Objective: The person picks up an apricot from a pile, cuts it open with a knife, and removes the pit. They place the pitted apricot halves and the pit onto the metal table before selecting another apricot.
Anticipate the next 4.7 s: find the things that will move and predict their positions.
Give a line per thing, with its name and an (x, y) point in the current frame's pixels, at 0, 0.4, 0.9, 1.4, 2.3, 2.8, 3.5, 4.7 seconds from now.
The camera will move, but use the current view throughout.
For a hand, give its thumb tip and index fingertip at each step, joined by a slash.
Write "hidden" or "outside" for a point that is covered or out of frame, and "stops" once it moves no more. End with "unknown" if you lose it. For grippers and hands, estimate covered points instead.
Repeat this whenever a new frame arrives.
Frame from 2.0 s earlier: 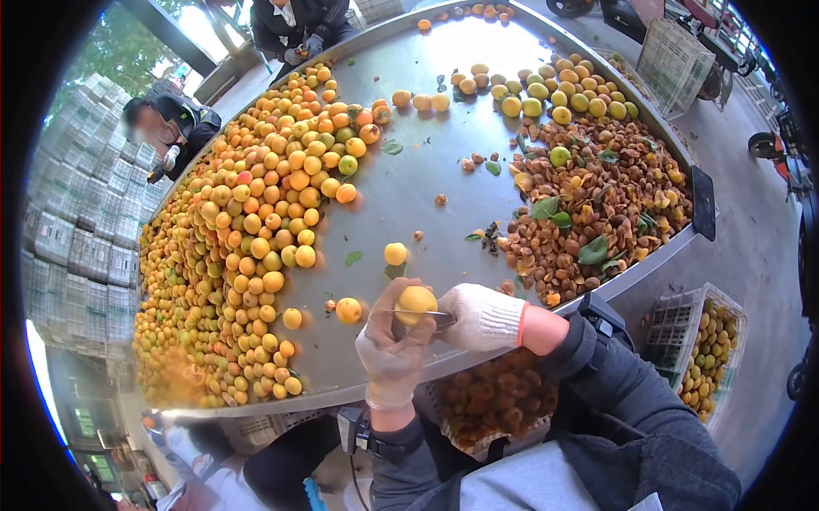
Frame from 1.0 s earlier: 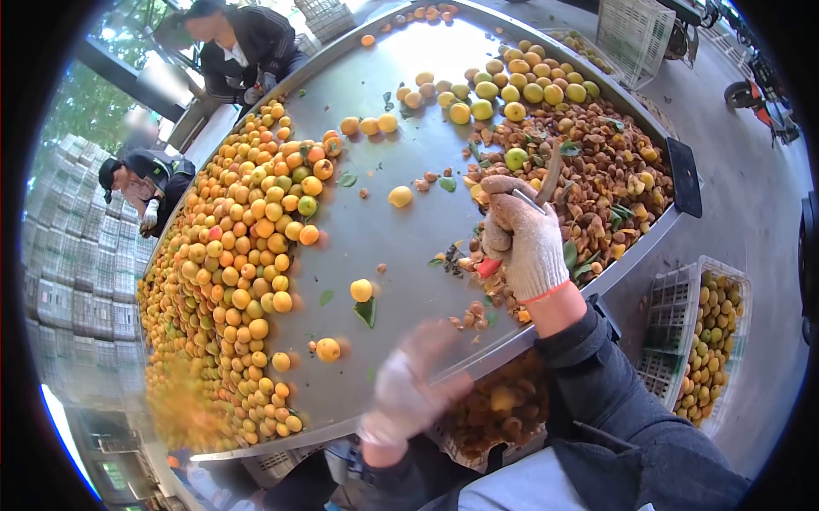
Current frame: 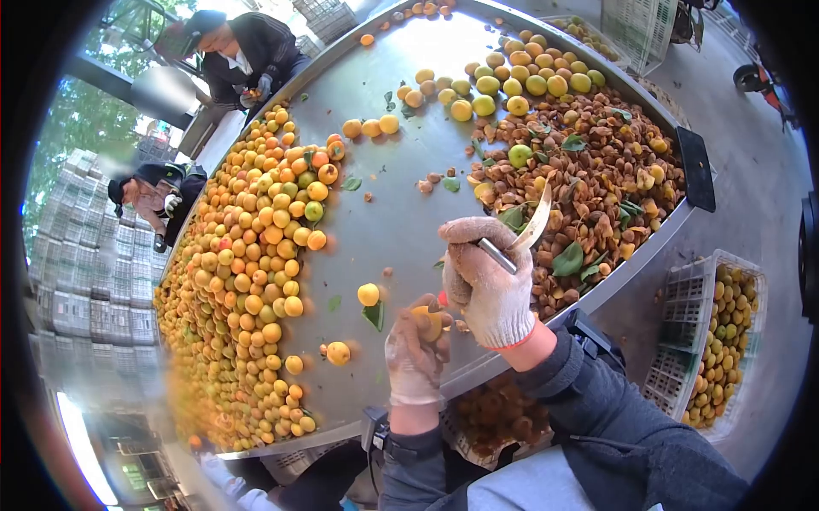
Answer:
curved knife with red handle: (507, 253) (453, 254) (453, 262) (453, 264) (400, 353) (394, 352) (395, 360) (401, 355)
apricot half: (427, 323) (417, 346) (365, 338) (423, 425) hidden hidden hidden hidden
orange apricot: (338, 353) (338, 353) (338, 353) (338, 353) (345, 340) (364, 340) (357, 358) (369, 353)
left hand: (394, 306)/(425, 299) (401, 321)/(424, 322) (380, 335)/(378, 315) (444, 422)/(449, 391) (327, 358)/(344, 323) (369, 346)/(354, 329) (359, 364)/(352, 337) (385, 362)/(352, 333)
right hand: (457, 249)/(446, 234) (418, 260)/(408, 252) (416, 270)/(408, 261) (419, 273)/(408, 268) (396, 355)/(383, 349) (390, 353)/(381, 345) (388, 361)/(373, 351) (394, 367)/(393, 362)

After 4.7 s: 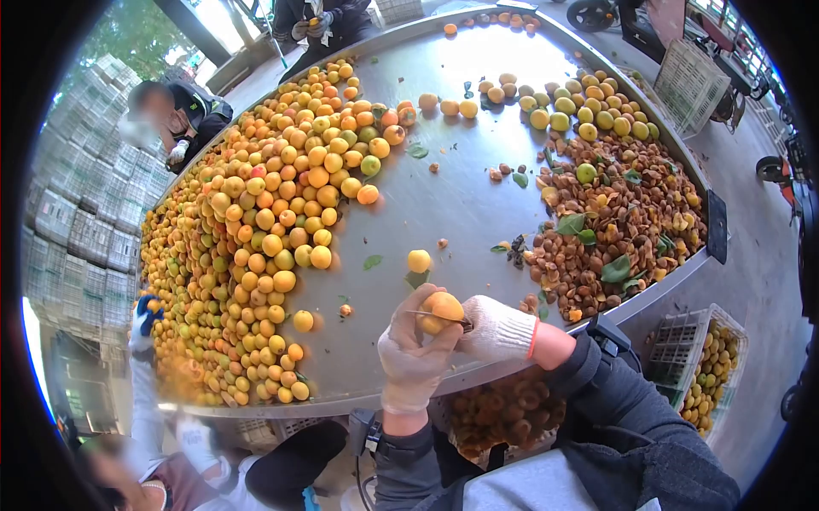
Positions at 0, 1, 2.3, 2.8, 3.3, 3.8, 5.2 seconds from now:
curved knife with red handle: (463, 324) (556, 253) (503, 284) (464, 336) (490, 303) (477, 317) hidden
orange apricot: (440, 313) (445, 323) (449, 325) (451, 326) (452, 327) hidden hidden
left hand: (459, 325)/(428, 288) (423, 313)/(448, 289) (411, 294)/(452, 288) (417, 301)/(450, 293) (438, 310)/(441, 286) (438, 297)/(461, 288) (459, 295)/(477, 306)
right hand: (455, 335)/(450, 331) (514, 281)/(500, 265) (489, 278)/(477, 263) (457, 345)/(448, 325) (467, 312)/(464, 294) (467, 339)/(454, 315) (454, 343)/(438, 327)

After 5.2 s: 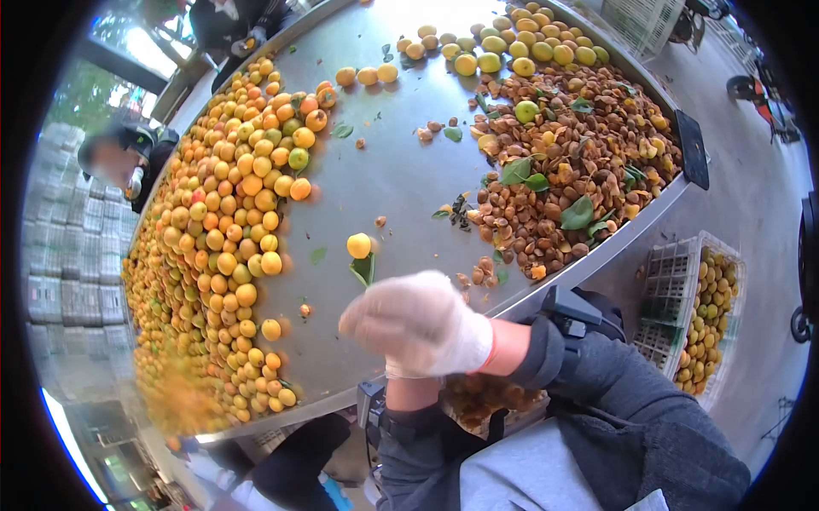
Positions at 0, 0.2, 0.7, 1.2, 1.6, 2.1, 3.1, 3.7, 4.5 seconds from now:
curved knife with red handle: hidden hidden (413, 270) (448, 214) (422, 268) (398, 292) (405, 306) stops
yellow apricot: (358, 245) (358, 245) (358, 245) (364, 245) (369, 271) (367, 283) (372, 298) (366, 303) (375, 299)
left hand: (384, 283)/(413, 288) (346, 287)/(384, 274) (340, 307)/(362, 284) (365, 249)/(349, 225) (364, 285)/(347, 255) (376, 291)/(326, 259) (388, 307)/(362, 277) (400, 309)/(364, 282) (395, 309)/(374, 270)
right hand: (373, 343)/(350, 330) (380, 329)/(365, 307) (400, 282)/(401, 264) (429, 238)/(419, 225) (414, 288)/(403, 283) (406, 303)/(396, 299) (401, 307)/(389, 296) (401, 307)/(390, 298) (408, 309)/(398, 302)

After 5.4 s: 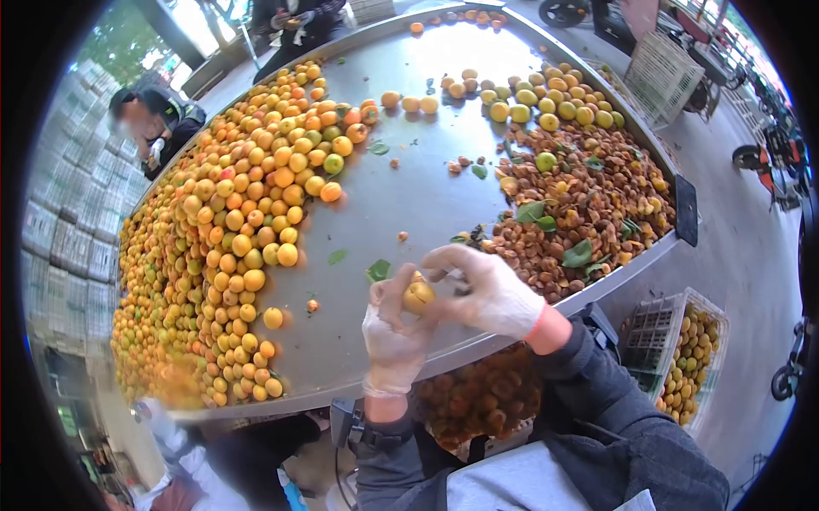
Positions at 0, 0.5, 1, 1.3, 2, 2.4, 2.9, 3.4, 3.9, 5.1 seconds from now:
curved knife with red handle: (458, 286) (442, 286) (480, 303) (530, 241) (503, 240) (501, 245) (492, 243) (428, 302) (468, 247) (412, 308)
yellow apricot: (418, 296) (410, 304) (376, 317) (424, 313) (445, 321) (431, 303) (420, 308) (445, 342) (475, 381) hidden
yellow-orange apricot: (273, 318) (273, 318) (273, 318) (273, 318) (273, 318) (273, 318) (273, 318) (273, 318) (273, 318) (364, 287)
left hand: (435, 305)/(402, 265) (415, 314)/(406, 287) (338, 299)/(394, 295) (402, 288)/(437, 299) (428, 290)/(442, 296) (402, 279)/(424, 274) (383, 285)/(430, 280) (375, 286)/(420, 292) (451, 349)/(452, 337) (349, 299)/(353, 270)
right hand: (434, 300)/(432, 268) (417, 305)/(413, 296) (455, 326)/(442, 320) (497, 226)/(487, 207) (460, 244)/(443, 232) (468, 229)/(464, 214) (474, 219)/(470, 208) (415, 308)/(416, 296) (438, 247)/(439, 245) (406, 313)/(397, 308)

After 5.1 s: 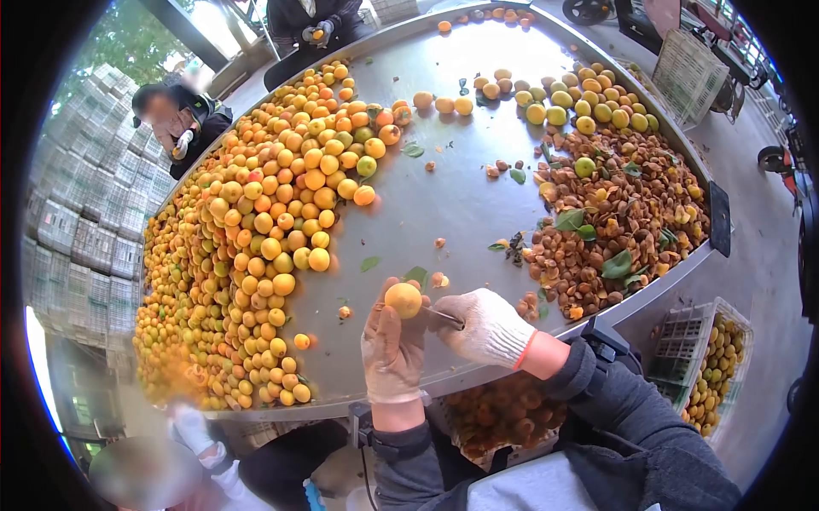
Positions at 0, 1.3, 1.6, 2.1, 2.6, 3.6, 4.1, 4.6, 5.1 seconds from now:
curved knife with red handle: (452, 321) (459, 321) (455, 325) (462, 321) (471, 312) (469, 320) (467, 320) (463, 322) (461, 324)
yellow-orange apricot: (403, 300) (411, 304) (412, 304) (426, 308) (432, 316) (441, 308) (441, 306) stops
left hand: (388, 313)/(392, 282) (401, 321)/(399, 282) (404, 320)/(399, 282) (434, 313)/(429, 290) (460, 329)/(427, 294) (470, 321)/(435, 278) (466, 314)/(433, 279) (454, 313)/(431, 281) (456, 311)/(431, 283)
right hand: (445, 326)/(436, 320) (451, 328)/(437, 316) (450, 332)/(432, 317) (449, 332)/(441, 325) (448, 331)/(447, 324) (459, 330)/(445, 320) (454, 332)/(448, 324) (449, 341)/(446, 340) (459, 330)/(451, 328)

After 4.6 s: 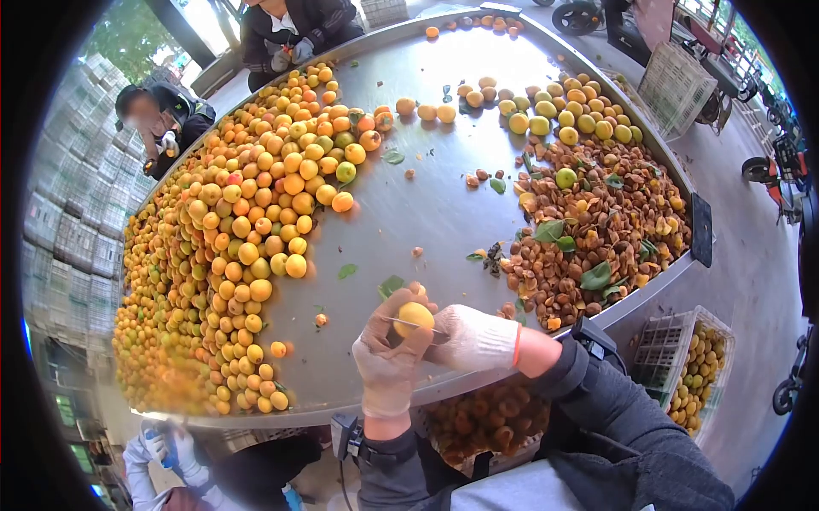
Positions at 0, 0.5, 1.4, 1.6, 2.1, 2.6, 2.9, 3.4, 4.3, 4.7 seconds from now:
curved knife with red handle: (440, 333) (438, 335) (463, 287) (473, 299) (555, 266) (499, 283) (502, 257) (534, 259) (490, 284) (437, 336)
yellow-orange apricot: (413, 321) (410, 317) (399, 325) (397, 327) (447, 342) (471, 349) (452, 349) (434, 336) (446, 343) hidden
left hand: (430, 326)/(408, 293) (432, 323)/(408, 294) (439, 323)/(425, 300) (371, 313)/(394, 296) (422, 311)/(452, 313) (449, 316)/(463, 314) (438, 309)/(453, 299) (414, 300)/(430, 295) (422, 309)/(458, 299) (395, 304)/(401, 291)
right hand: (426, 352)/(423, 351) (436, 341)/(428, 339) (436, 314)/(431, 304) (447, 327)/(438, 323) (514, 263)/(507, 245) (454, 287)/(443, 278) (477, 245)/(474, 233) (498, 253)/(494, 239) (483, 248)/(481, 235) (433, 338)/(423, 321)

